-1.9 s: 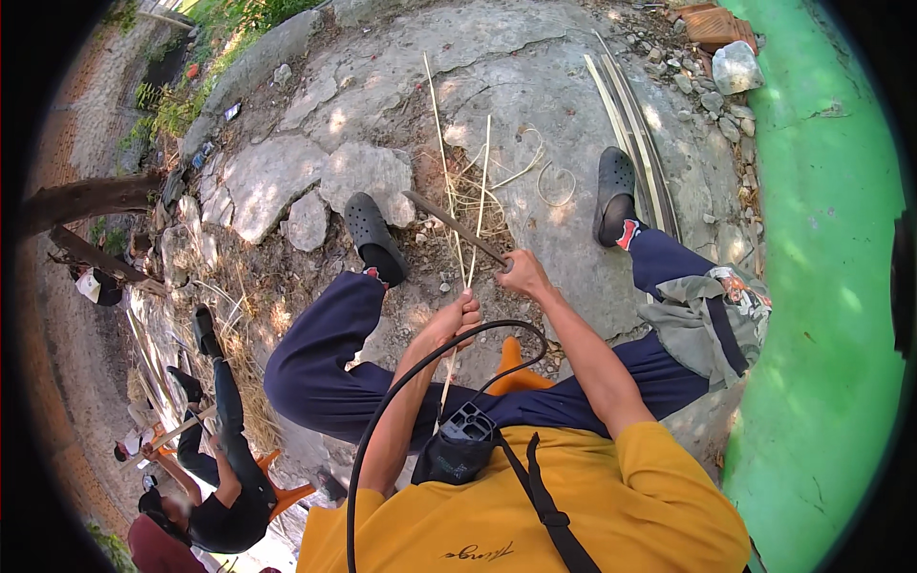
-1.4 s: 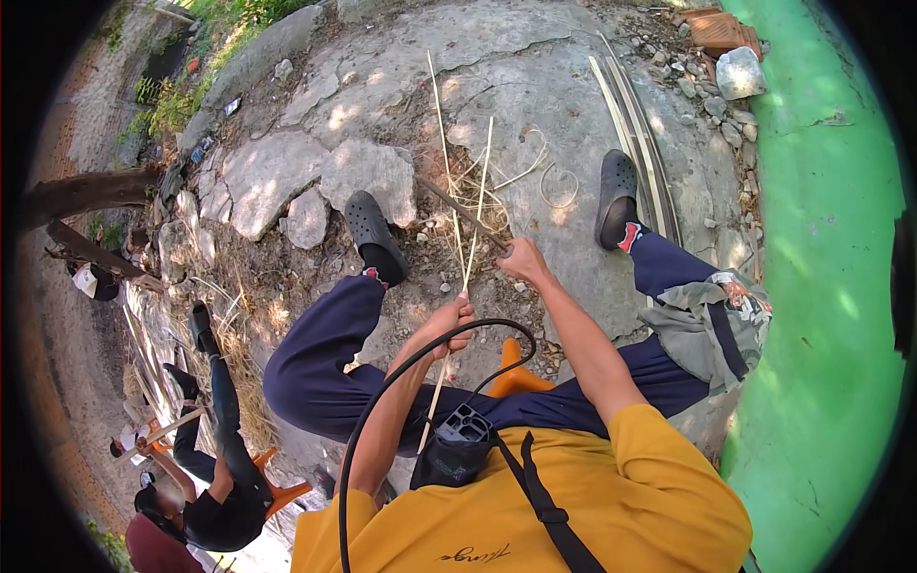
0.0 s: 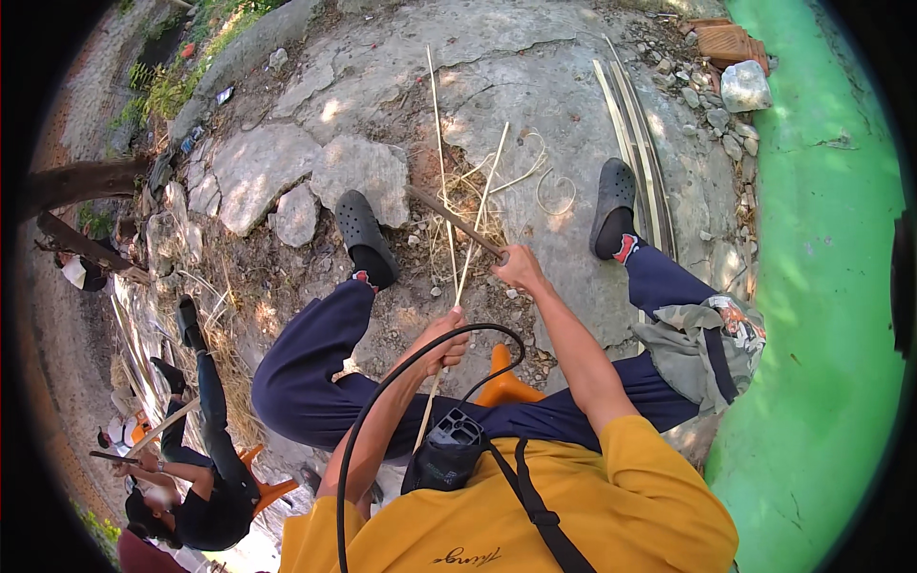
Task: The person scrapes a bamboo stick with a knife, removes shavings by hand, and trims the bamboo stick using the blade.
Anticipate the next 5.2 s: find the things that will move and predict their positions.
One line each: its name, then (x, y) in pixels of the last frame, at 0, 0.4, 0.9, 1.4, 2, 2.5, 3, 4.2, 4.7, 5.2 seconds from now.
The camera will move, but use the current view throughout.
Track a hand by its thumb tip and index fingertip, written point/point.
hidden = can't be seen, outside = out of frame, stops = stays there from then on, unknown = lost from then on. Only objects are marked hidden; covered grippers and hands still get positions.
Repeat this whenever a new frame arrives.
long knife with dark blade: (460, 223) (453, 227) (481, 201) (454, 231) (495, 205) (487, 228) (484, 212) (484, 209) (493, 202) (494, 208)
thin bamboo stick: (463, 282) (461, 285) (465, 289) (454, 288) (446, 312) (466, 298) (481, 290) (468, 299) (462, 303) (460, 308)
left hand: (459, 299)/(455, 324) (459, 299)/(452, 324) (460, 307)/(453, 334) (451, 297)/(446, 321) (434, 334)/(424, 360) (473, 299)/(467, 309) (480, 293)/(476, 312) (470, 300)/(463, 321) (461, 308)/(455, 330) (460, 315)/(452, 335)
right hand: (495, 262)/(500, 247) (492, 267)/(495, 255) (504, 253)/(509, 246) (487, 271)/(494, 265) (511, 255)/(517, 251) (514, 275)/(519, 264) (514, 258)/(521, 247) (507, 254)/(513, 248) (509, 244)/(516, 238) (509, 251)/(518, 246)

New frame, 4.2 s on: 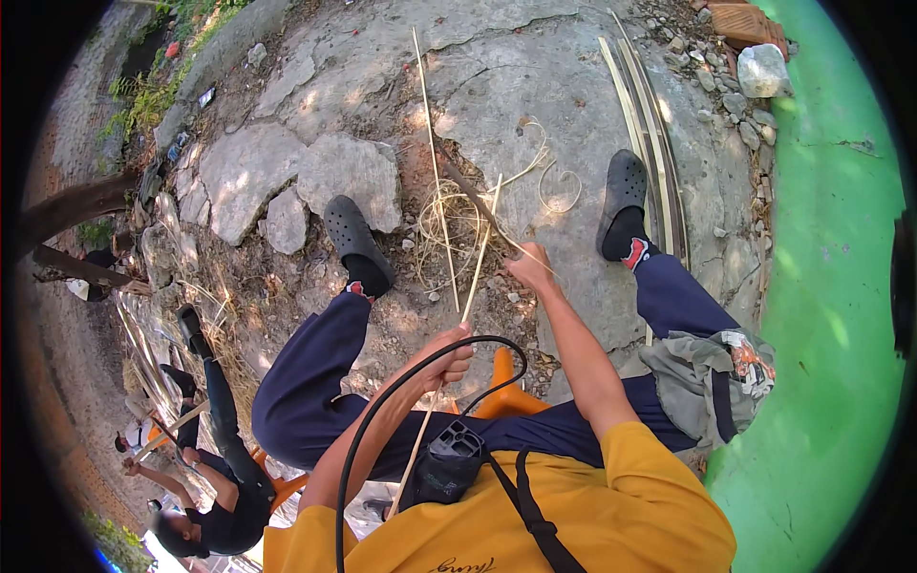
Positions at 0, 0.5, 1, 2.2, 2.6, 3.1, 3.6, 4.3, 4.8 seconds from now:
long knife with dark blade: (481, 209) (492, 200) (493, 206) (593, 111) (625, 133) (650, 153) (596, 141) (554, 141) (661, 146)
thin bamboo stick: (464, 318) (458, 324) (456, 329) (329, 317) (226, 196) (408, 122) (459, 152) (472, 178) (409, 132)
left hand: (467, 318)/(459, 341) (457, 329)/(450, 354) (456, 336)/(448, 359) (336, 329)/(369, 335) (237, 195)/(234, 208) (407, 122)/(408, 131) (463, 148)/(468, 161) (486, 181)/(469, 176) (415, 130)/(409, 129)
right hand: (508, 257)/(514, 249) (510, 245)/(517, 238) (510, 252)/(519, 246) (610, 142)/(634, 153) (748, 150)/(771, 168) (664, 212)/(672, 207) (606, 196)/(611, 188) (570, 186)/(577, 180) (670, 193)/(674, 179)

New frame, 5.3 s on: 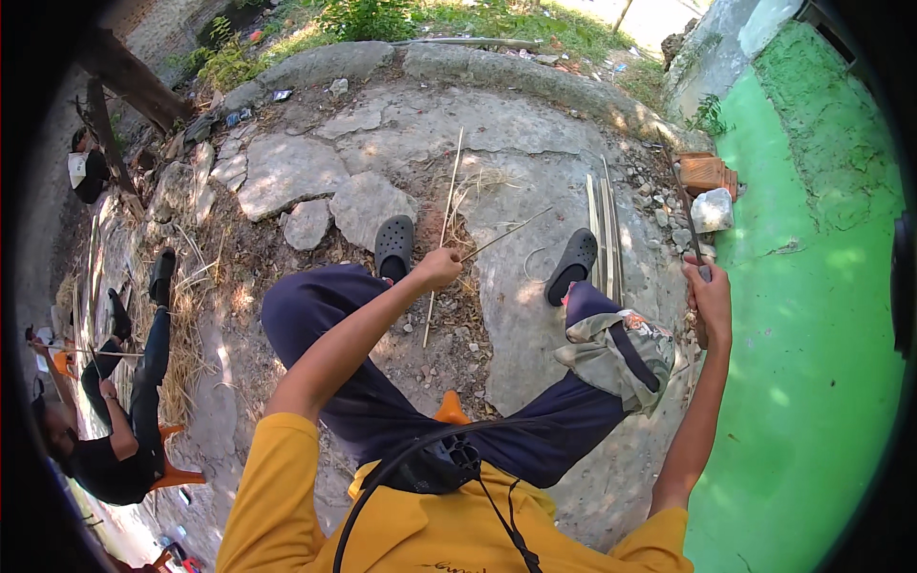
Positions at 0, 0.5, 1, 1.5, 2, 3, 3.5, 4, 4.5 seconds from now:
long knife with dark blade: (689, 219) (517, 228) (506, 267) (468, 318) (466, 322) (452, 319) (467, 309) (456, 304) (446, 313)
thin bamboo stick: (447, 266) (456, 284) (457, 303) (475, 321) (476, 333) (470, 334) (473, 345) stops
left hand: (459, 263)/(457, 261) (461, 284)/(454, 276) (421, 353)/(422, 360) (462, 342)/(469, 353) (471, 350)/(474, 366) (463, 352)/(458, 360) (466, 360)/(461, 370) stops
right hand: (686, 264)/(685, 259) (521, 261)/(527, 264) (508, 308)/(513, 308) (490, 352)/(502, 354) (486, 358)/(500, 361) (477, 348)/(486, 355) (487, 335)/(493, 348) (476, 330)/(486, 341) (475, 343)/(482, 349)

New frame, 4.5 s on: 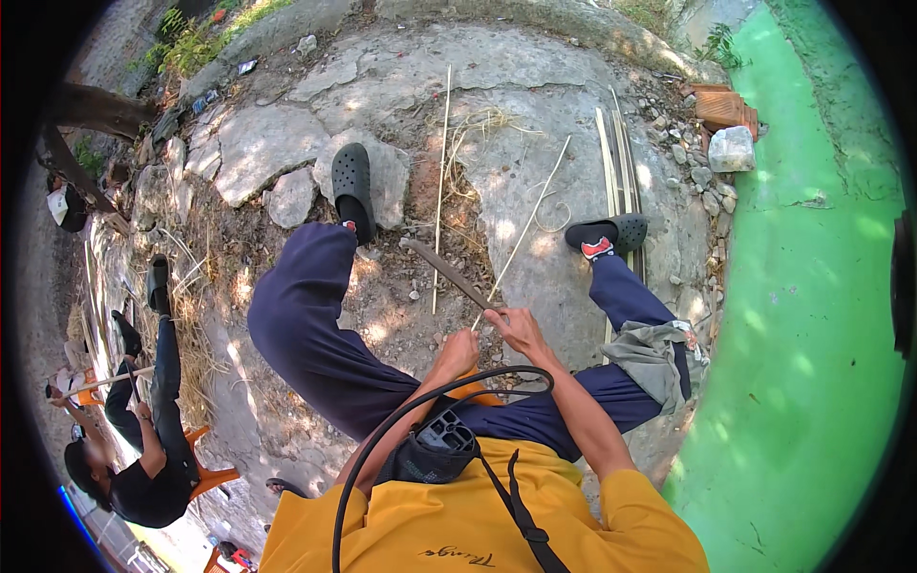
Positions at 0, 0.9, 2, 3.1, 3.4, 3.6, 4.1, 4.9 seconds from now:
long knife with dark blade: (454, 276) (472, 255) (477, 242) (488, 230) (487, 241) (474, 251) (488, 235) (476, 252)
thin bamboo stick: (486, 304) (473, 298) (461, 301) (469, 296) (468, 293) (473, 287) (478, 290) (457, 313)
left hand: (475, 328)/(469, 339) (460, 330)/(453, 346) (436, 349)/(430, 359) (464, 312)/(457, 308) (461, 310)/(461, 308) (465, 295)/(465, 302) (469, 299)/(470, 317) (443, 328)/(441, 344)
right hand: (489, 308)/(496, 311) (500, 290)/(510, 293) (501, 273)/(513, 286) (511, 266)/(516, 277) (503, 282)/(512, 282) (501, 293)/(505, 288) (511, 282)/(513, 274) (506, 295)/(508, 285)

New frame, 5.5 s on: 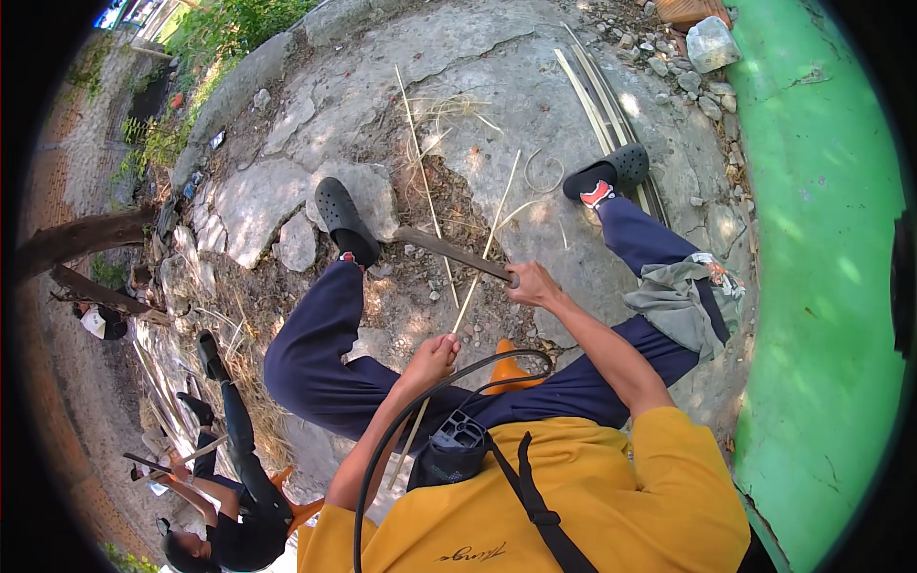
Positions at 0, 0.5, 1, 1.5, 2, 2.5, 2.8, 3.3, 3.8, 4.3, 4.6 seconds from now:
long knife with dark blade: (460, 255) (482, 242) (487, 239) (478, 242) (465, 259) (483, 227) (457, 242) (447, 205) (478, 173) (480, 177) (483, 183)
thin bamboo stick: (461, 315) (466, 327) (483, 298) (481, 292) (466, 298) (447, 311) (420, 312) (378, 244) (421, 146) (419, 163) (411, 166)
left hand: (453, 331)/(452, 349) (461, 360)/(455, 376) (485, 289)/(485, 293) (480, 282)/(484, 288) (468, 284)/(471, 285) (460, 289)/(459, 292) (441, 286)/(441, 289) (405, 227)/(403, 228) (449, 157)/(443, 150) (441, 166)/(434, 165) (438, 167)/(428, 170)
right hand: (509, 277)/(508, 265) (522, 273)/(523, 260) (526, 270)/(525, 258) (512, 279)/(513, 265) (516, 281)/(511, 266) (515, 266)/(518, 257) (495, 281)/(495, 271) (471, 254)/(478, 247) (487, 235)/(490, 241) (486, 232)/(490, 237) (489, 241)/(494, 245)

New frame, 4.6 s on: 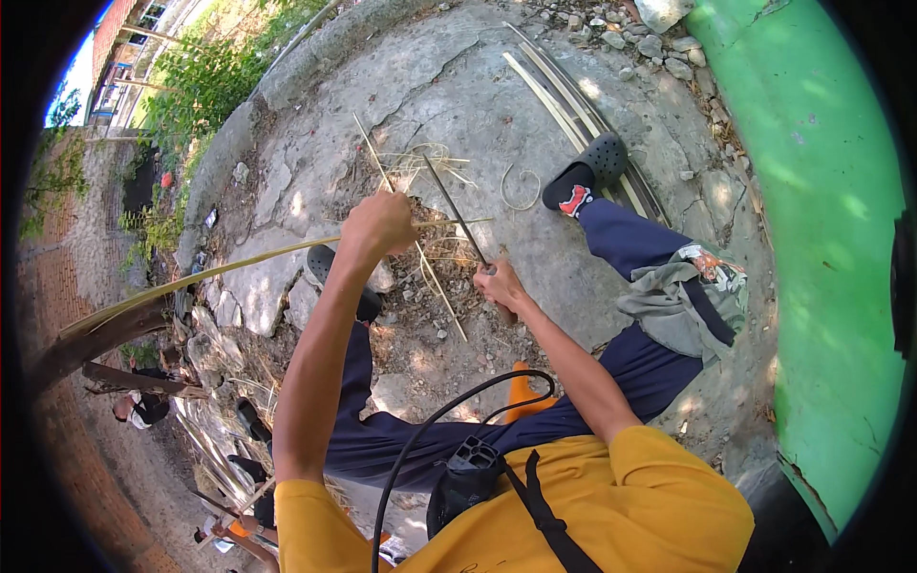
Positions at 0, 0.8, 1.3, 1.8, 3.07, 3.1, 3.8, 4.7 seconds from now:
long knife with dark blade: (458, 218) (455, 219) (447, 216) (447, 225) (480, 238) (476, 238) (499, 250) (510, 253)
thin bamboo stick: (372, 232) (365, 250) (368, 244) (360, 261) (374, 245) (376, 245) (368, 277) (345, 292)
left hand: (397, 227)/(390, 231) (389, 242)/(385, 243) (392, 235)/(389, 236) (383, 246)/(384, 249) (399, 237)/(396, 240) (399, 236)/(396, 240) (391, 263)/(386, 263) (367, 276)/(364, 276)
right hand: (477, 273)/(483, 276) (474, 270)/(478, 274) (471, 268)/(478, 273) (474, 274)/(481, 275) (494, 287)/(499, 291) (488, 289)/(494, 293) (499, 288)/(501, 297) (526, 294)/(535, 283)

